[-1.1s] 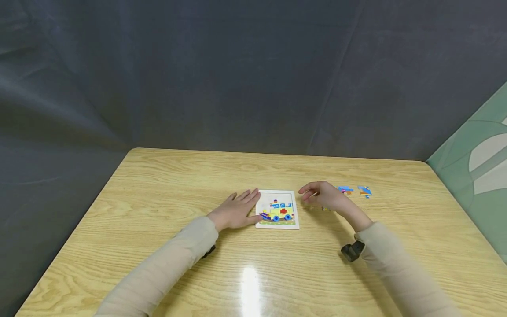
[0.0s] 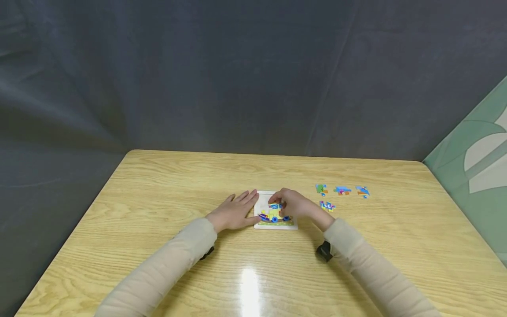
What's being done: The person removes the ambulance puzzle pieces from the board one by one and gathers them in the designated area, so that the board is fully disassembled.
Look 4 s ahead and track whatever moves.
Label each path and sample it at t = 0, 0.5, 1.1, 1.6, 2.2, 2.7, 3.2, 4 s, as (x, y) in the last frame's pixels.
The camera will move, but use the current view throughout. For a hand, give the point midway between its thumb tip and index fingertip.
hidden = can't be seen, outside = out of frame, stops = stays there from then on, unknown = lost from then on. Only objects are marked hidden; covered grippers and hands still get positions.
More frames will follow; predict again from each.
yellow puzzle piece with blue window and siren: (274, 210) (274, 209) (273, 207) (294, 196) (323, 192) (341, 197) (347, 202) (347, 207)
right hand: (281, 209) (281, 209) (280, 200) (302, 192) (333, 187) (349, 191) (358, 198) (356, 204)

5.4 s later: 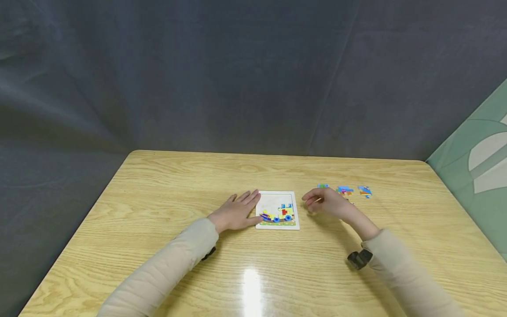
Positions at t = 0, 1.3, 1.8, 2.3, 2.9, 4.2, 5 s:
puzzle piece with red cross and blue windows: (287, 209) (287, 209) (287, 208) (287, 208) (286, 208) (305, 193) (348, 192)
right hand: (312, 206) (294, 210) (294, 210) (293, 208) (293, 208) (315, 192) (358, 191)

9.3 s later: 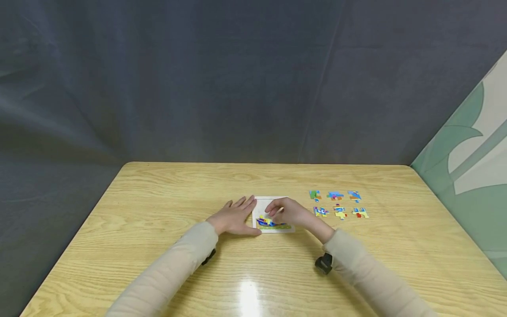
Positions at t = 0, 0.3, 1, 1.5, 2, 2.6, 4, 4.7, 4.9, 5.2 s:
corner puzzle piece with blue and red bumper: (261, 223) (261, 223) (262, 222) (261, 221) (264, 221) (286, 217) (322, 225) (326, 228) stops
right hand: (275, 217) (271, 221) (268, 222) (268, 220) (270, 217) (295, 212) (331, 219) (332, 225) stops

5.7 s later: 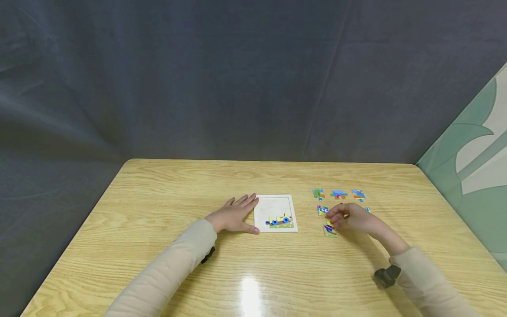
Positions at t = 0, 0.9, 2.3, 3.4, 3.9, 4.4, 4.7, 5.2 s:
edge puzzle piece with blue front wheel: (274, 223) (274, 223) (275, 222) (281, 216) (300, 212) (325, 213) (337, 215) (346, 222)
right hand: (336, 223) (294, 219) (281, 221) (290, 214) (309, 209) (334, 210) (346, 212) (357, 219)

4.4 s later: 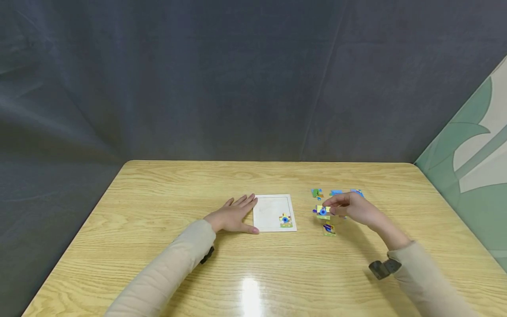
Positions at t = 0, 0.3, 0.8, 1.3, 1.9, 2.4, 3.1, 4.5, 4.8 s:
edge puzzle piece with blue front wheel: (323, 212) (335, 215) (345, 222) (349, 228) stops
right hand: (332, 209) (344, 211) (355, 218) (358, 224) (360, 226) (360, 226) (339, 211) (293, 221) (292, 223)

